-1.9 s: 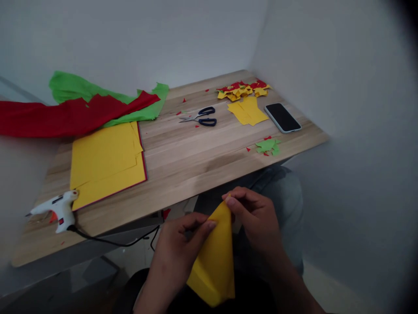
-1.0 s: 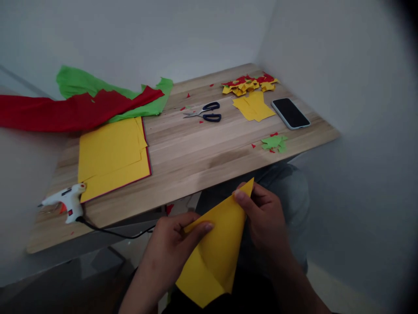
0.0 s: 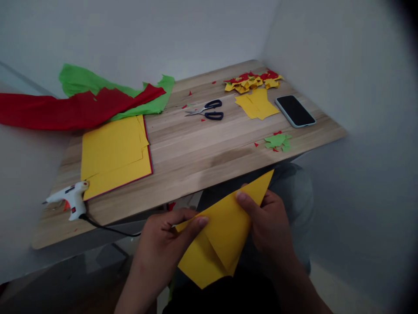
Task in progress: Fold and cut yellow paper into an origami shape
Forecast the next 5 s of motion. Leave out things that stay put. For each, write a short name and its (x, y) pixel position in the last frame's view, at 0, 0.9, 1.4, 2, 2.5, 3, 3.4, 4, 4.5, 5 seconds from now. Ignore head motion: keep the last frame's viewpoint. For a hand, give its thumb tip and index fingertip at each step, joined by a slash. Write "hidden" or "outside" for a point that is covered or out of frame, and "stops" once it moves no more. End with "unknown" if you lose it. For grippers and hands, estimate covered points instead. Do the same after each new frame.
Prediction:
folded yellow paper sheet: (222, 231) (223, 233) (219, 228) (206, 241) (206, 238) (209, 231) (209, 241) (195, 219) (205, 206) (194, 188)
left hand: (207, 218)/(206, 228) (217, 215)/(213, 224) (216, 211)/(206, 226) (199, 216)/(194, 234) (197, 217)/(192, 233) (203, 218)/(202, 224) (211, 195)/(209, 208) (188, 165)/(184, 174) (189, 166)/(190, 166) (184, 167)/(185, 170)
right hand: (234, 194)/(235, 198) (229, 201)/(229, 206) (239, 188)/(235, 189) (250, 169)/(246, 177) (240, 169)/(235, 176) (220, 186)/(222, 194) (215, 187)/(216, 197) (212, 202)/(214, 213) (233, 202)/(234, 214) (249, 190)/(248, 181)

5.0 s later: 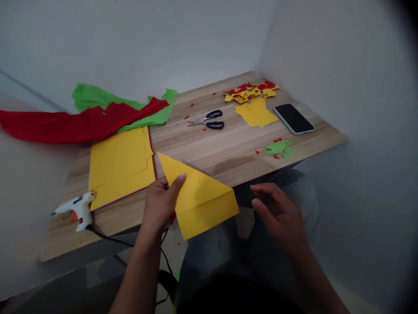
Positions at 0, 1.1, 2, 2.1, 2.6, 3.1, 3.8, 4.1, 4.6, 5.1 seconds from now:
folded yellow paper sheet: (198, 197) (228, 241) (224, 237) (224, 235) (222, 232) (219, 233) (214, 234) (216, 233) (258, 252) (248, 233)
left hand: (189, 177)/(189, 179) (219, 225)/(215, 239) (215, 215)/(210, 235) (215, 214)/(209, 234) (214, 215)/(209, 230) (211, 208)/(209, 229) (213, 210)/(207, 224) (208, 210)/(204, 225) (213, 193)/(206, 204) (191, 184)/(183, 192)
right hand: (252, 199)/(251, 189) (235, 208)/(234, 212) (231, 202)/(230, 209) (231, 201)/(230, 208) (230, 198)/(229, 211) (227, 200)/(226, 209) (240, 168)/(239, 180) (225, 186)/(227, 199) (217, 205)/(208, 222) (299, 235)/(240, 196)

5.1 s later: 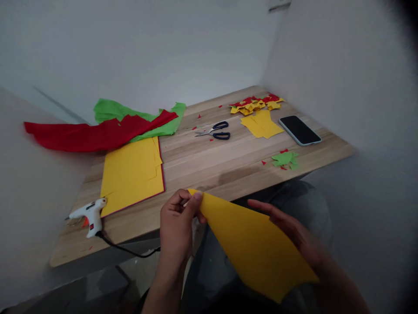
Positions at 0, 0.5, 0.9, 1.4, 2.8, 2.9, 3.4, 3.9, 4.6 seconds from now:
folded yellow paper sheet: (258, 246) (239, 221) (239, 221) (228, 227) (239, 207) (232, 184) (237, 181) (238, 178) (222, 252)
left hand: (201, 193)/(192, 201) (194, 187)/(190, 187) (190, 184)/(189, 194) (187, 181)/(181, 190) (217, 204)/(225, 186) (218, 217)/(225, 189) (215, 195)/(215, 185) (213, 204)/(213, 188) (219, 202)/(218, 210)
right hand: (312, 250)/(248, 207) (252, 202)/(249, 201) (248, 199)/(246, 203) (246, 221)/(247, 226) (265, 217)/(254, 212) (267, 195)/(262, 195) (248, 170)/(256, 173) (217, 205)/(210, 186) (223, 215)/(222, 228)

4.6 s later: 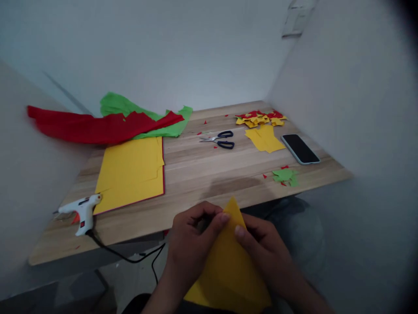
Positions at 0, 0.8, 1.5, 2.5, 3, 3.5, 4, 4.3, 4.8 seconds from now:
folded yellow paper sheet: (227, 266) (241, 301) (252, 266) (244, 275) (241, 277) (236, 274) (238, 277) (235, 280) (239, 286)
left hand: (227, 214)/(225, 221) (235, 225)/(232, 231) (220, 218)/(202, 234) (211, 207)/(213, 206) (207, 208)/(206, 205) (218, 215)/(222, 216) (209, 214)/(213, 213) (207, 214)/(199, 223) (212, 217)/(204, 224)
right hand: (230, 227)/(227, 240) (233, 236)/(232, 247) (246, 261)/(246, 248) (230, 235)/(231, 244) (230, 235)/(230, 245) (226, 235)/(225, 243) (227, 241)/(225, 246) (227, 244)/(225, 249) (213, 225)/(214, 235)

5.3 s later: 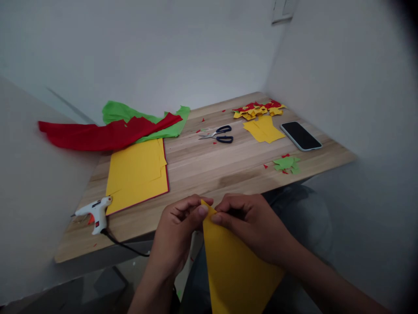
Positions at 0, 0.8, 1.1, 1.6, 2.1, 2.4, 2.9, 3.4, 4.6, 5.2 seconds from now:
folded yellow paper sheet: (238, 266) (238, 257) (238, 255) (241, 261) (238, 247) (239, 250) (226, 238) (232, 256) (250, 230) (241, 229)
left hand: (211, 207)/(210, 204) (207, 210)/(208, 207) (209, 212)/(210, 209) (203, 199)/(198, 206) (214, 210)/(217, 215) (193, 191)/(196, 194) (221, 207)/(220, 217) (224, 217)/(220, 223) (229, 193)/(233, 196) (218, 169)/(226, 176)
right hand: (212, 217)/(214, 228) (211, 220)/(214, 231) (213, 219)/(213, 228) (214, 225)/(216, 235) (218, 217)/(223, 229) (216, 220)/(218, 230) (214, 207)/(215, 202) (225, 184)/(229, 194) (243, 191)/(241, 184) (240, 193)/(243, 207)

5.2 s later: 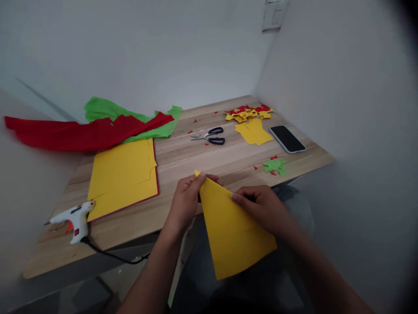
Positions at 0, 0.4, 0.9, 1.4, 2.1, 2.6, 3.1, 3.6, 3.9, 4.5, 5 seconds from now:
folded yellow paper sheet: (232, 231) (223, 224) (208, 194) (209, 199) (201, 193) (206, 195) (202, 201) (203, 200) (200, 201) (204, 190) (208, 192)
left hand: (209, 171)/(217, 178) (200, 165)/(209, 167) (197, 179)/(198, 171) (211, 189)/(211, 173) (190, 200)/(186, 187) (188, 196)/(192, 184) (200, 174)/(202, 163) (204, 182)/(209, 171) (191, 183)/(194, 172) (195, 183)/(199, 181) (202, 202)/(209, 193)
right hand: (231, 195)/(234, 209) (223, 196)/(228, 207) (216, 178)/(219, 190) (213, 183)/(219, 190) (212, 182)/(209, 181) (191, 175)/(189, 159) (204, 194)/(202, 178) (207, 204)/(205, 184) (227, 222)/(213, 197) (228, 175)/(228, 178) (228, 187)/(223, 186)

